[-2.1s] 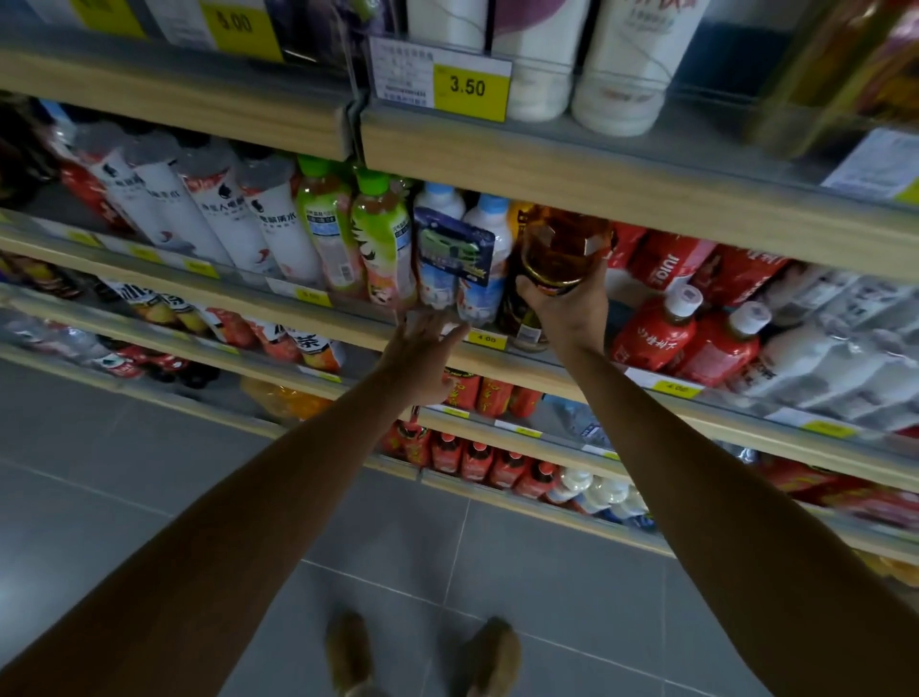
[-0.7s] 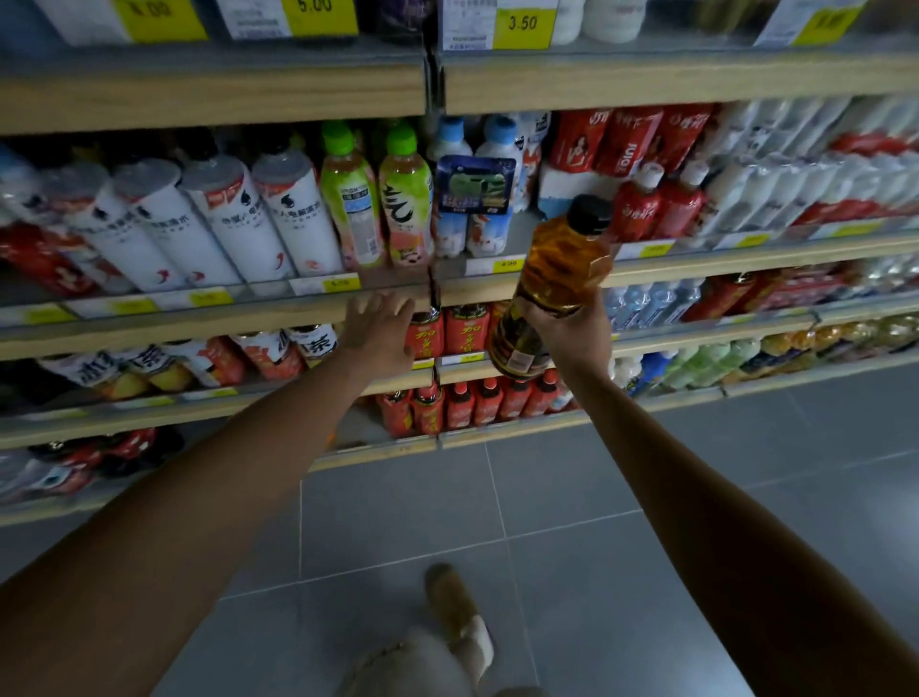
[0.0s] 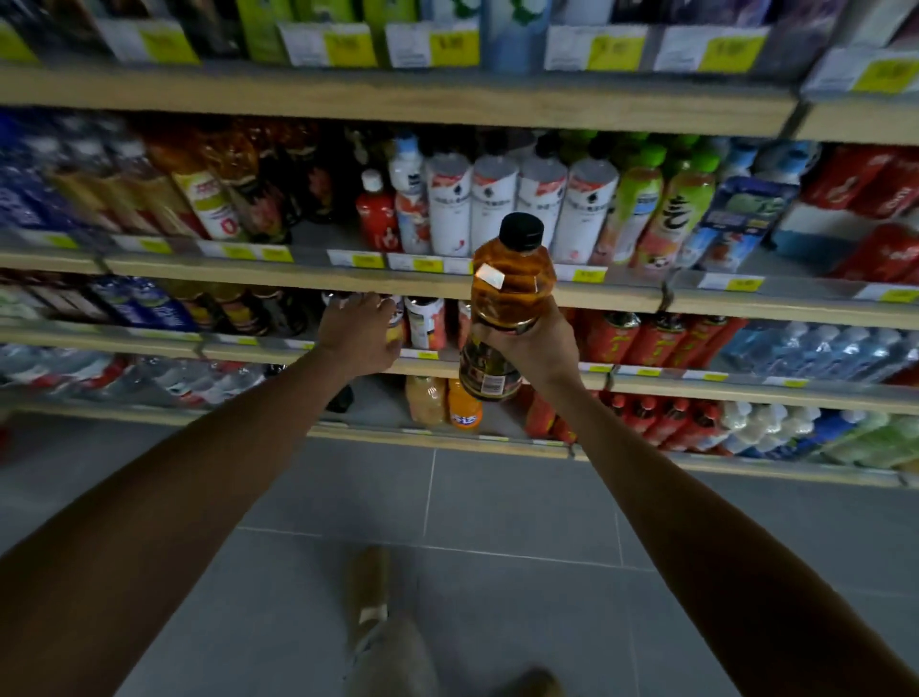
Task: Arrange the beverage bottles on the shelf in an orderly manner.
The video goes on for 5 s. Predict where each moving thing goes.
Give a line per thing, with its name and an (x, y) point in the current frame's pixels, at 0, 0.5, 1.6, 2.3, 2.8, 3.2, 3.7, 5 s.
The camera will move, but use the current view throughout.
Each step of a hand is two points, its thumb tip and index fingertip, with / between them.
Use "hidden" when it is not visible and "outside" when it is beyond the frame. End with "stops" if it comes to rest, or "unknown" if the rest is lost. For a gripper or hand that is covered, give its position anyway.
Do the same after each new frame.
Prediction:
large amber tea bottle with black label: (505, 309) (351, 253) (317, 184) (309, 191) (301, 195) stops
left hand: (399, 339)/(389, 296) (277, 279)/(274, 228) (254, 279)/(253, 242) (258, 276)/(253, 242) (250, 287)/(244, 239) (334, 278)/(332, 237) (382, 226)/(354, 193) (400, 239)/(373, 212)
right hand: (471, 324)/(515, 296) (300, 248)/(345, 242) (267, 168)/(316, 159) (264, 190)/(311, 174) (313, 253)/(323, 226) (392, 298)/(402, 277) (433, 302)/(434, 283) (465, 303)/(469, 280)

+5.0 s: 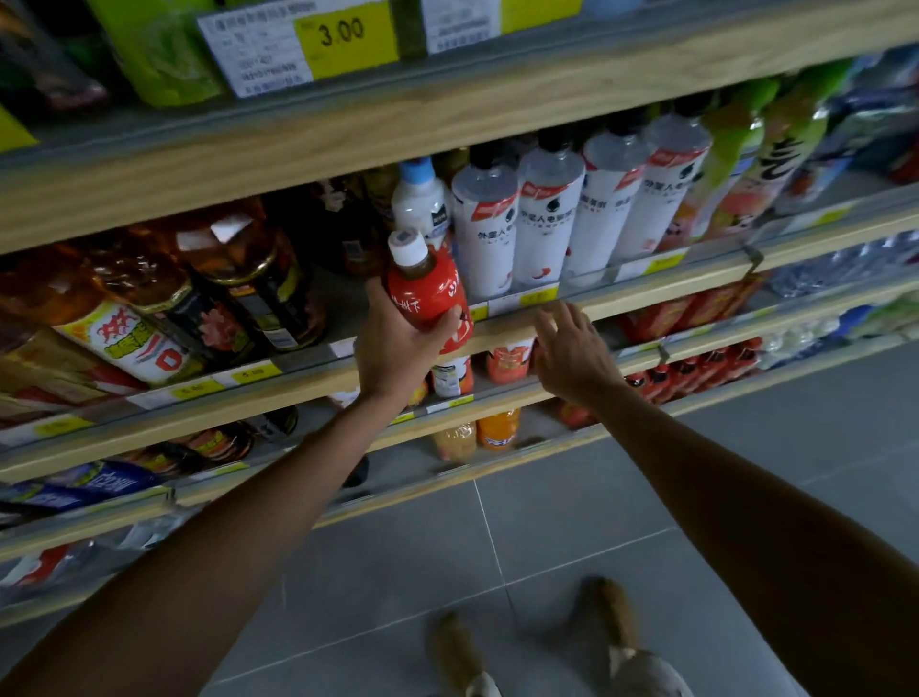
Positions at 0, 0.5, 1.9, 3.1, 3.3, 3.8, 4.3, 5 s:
small red juice bottle with white cap: (428, 295) (684, 265) outside outside stops
white bottle with blue cap and orange label: (421, 213) (421, 213) (421, 213) (421, 213) (421, 213) (421, 213) (421, 213) (420, 233)
left hand: (457, 307)/(397, 278) (707, 283)/(644, 253) outside/(914, 105) (808, 268)/(801, 215) (732, 314)/(714, 263) (505, 367)/(474, 322) (426, 323)/(381, 282) (448, 267)/(403, 237)
right hand: (545, 352)/(537, 318) (768, 308)/(756, 274) (901, 231)/(910, 217) (860, 253)/(864, 224) (790, 283)/(788, 256) (572, 343)/(571, 314) (480, 365)/(480, 336) (486, 366)/(480, 341)

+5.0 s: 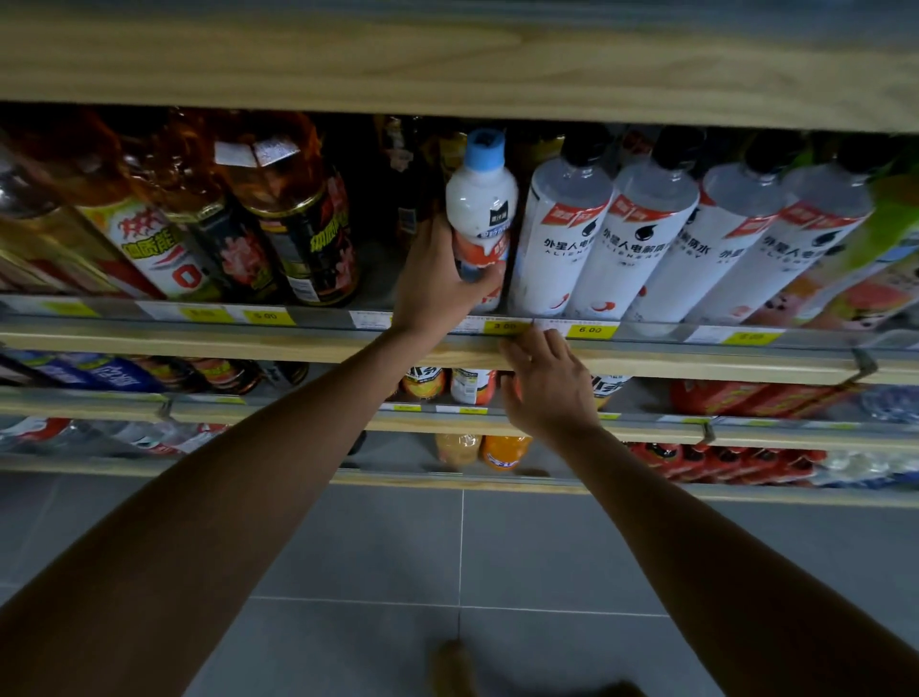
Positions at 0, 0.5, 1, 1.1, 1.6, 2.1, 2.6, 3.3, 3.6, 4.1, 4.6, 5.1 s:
white bottle with blue cap and orange label: (480, 218) (415, 247) (555, 311) (620, 326) outside outside outside outside outside outside outside outside
left hand: (498, 266)/(461, 219) (450, 282)/(399, 232) (586, 363)/(530, 304) (645, 379)/(593, 319) outside outside outside outside outside outside outside outside
right hand: (507, 387)/(509, 357) (508, 385)/(503, 344) (631, 407)/(635, 365) (689, 415)/(690, 375) outside outside outside outside outside outside outside outside

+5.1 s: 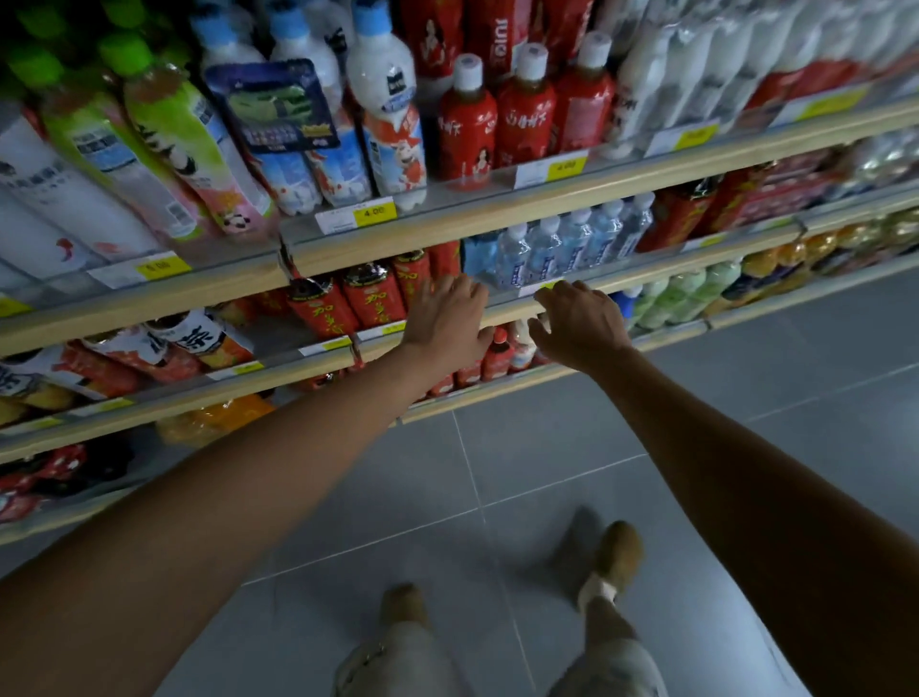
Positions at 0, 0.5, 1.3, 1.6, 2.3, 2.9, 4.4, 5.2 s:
large red herbal tea bottle: (678, 213) (678, 213) (678, 213) (678, 213) (689, 204) (714, 222) (329, 353) (254, 321)
left hand: (491, 326)/(477, 288) (649, 303)/(631, 270) (618, 300)/(614, 267) (609, 293)/(604, 263) (611, 289)/(605, 262) (607, 287)/(608, 261) (278, 401)/(244, 359) (243, 394)/(219, 363)
right hand: (532, 315)/(540, 296) (679, 284)/(681, 267) (645, 288)/(651, 276) (661, 256)/(680, 244) (653, 223)/(708, 200) (677, 241)/(726, 211) (307, 376)/(354, 328) (228, 345)/(290, 306)

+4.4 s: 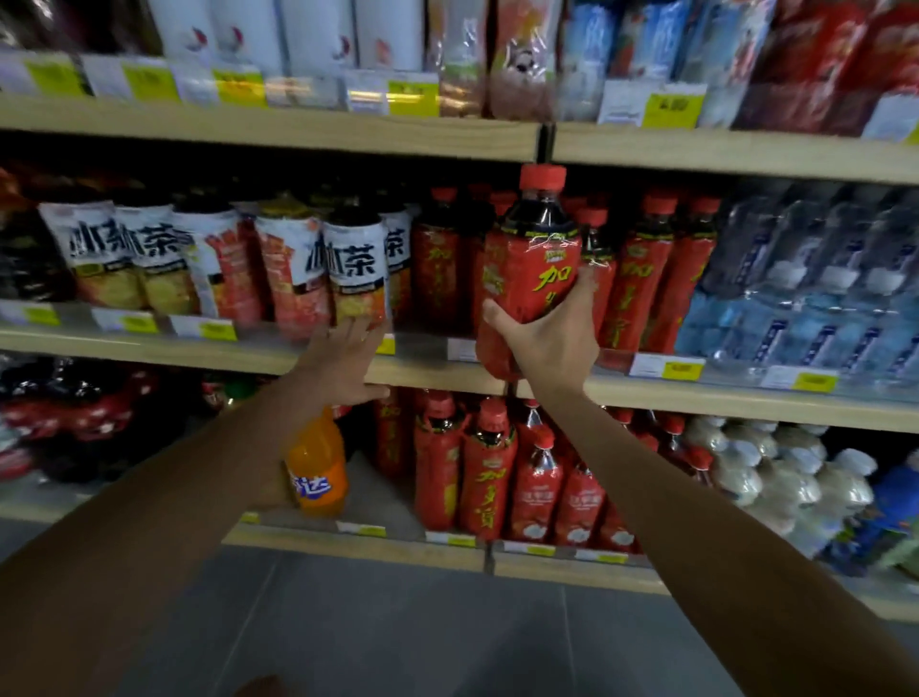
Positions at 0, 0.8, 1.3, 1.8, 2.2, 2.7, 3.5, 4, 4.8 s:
large red herbal tea bottle: (528, 273) (435, 250) (432, 267) (429, 270) stops
left hand: (392, 384)/(385, 312) (349, 376)/(348, 323) (347, 379)/(343, 328) (347, 377)/(346, 324) (368, 382)/(355, 327) (582, 442)/(579, 391) outside outside outside
right hand: (482, 298)/(564, 270) (388, 270)/(475, 260) (389, 286)/(474, 281) (400, 305)/(470, 279) (456, 385)/(468, 354) (651, 443)/(666, 421) outside outside outside

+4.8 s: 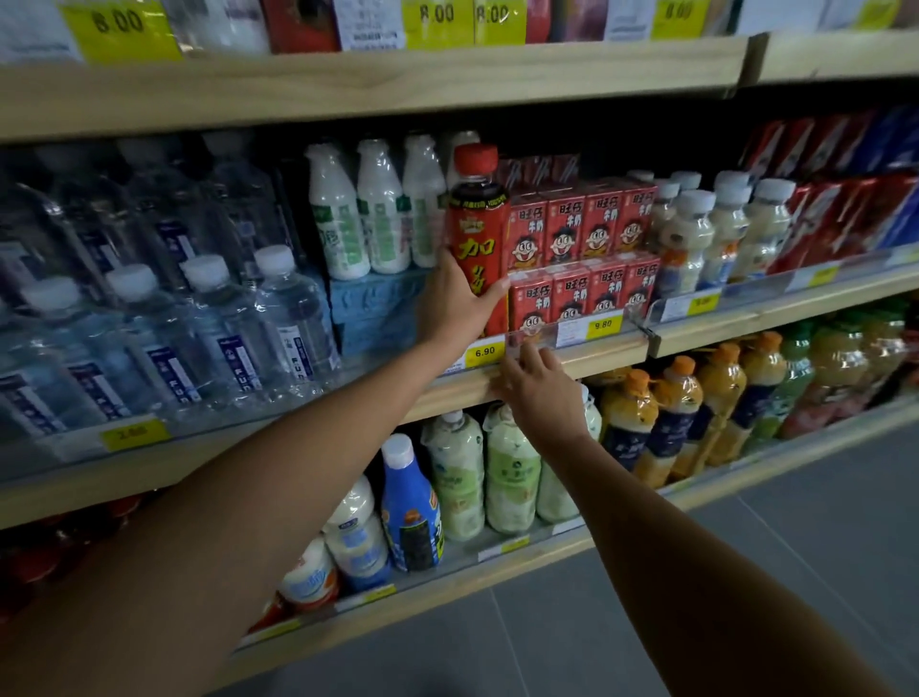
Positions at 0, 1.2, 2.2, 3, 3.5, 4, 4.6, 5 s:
slim red herbal tea bottle: (477, 241) outside outside outside outside stops
left hand: (505, 276)/(458, 248) (11, 399)/outside outside outside outside outside outside outside
right hand: (511, 414)/(516, 375) (160, 469)/(187, 426) (103, 480)/(88, 447) (115, 483)/(93, 461) (102, 474)/(86, 452) (111, 653)/(134, 607) outside outside

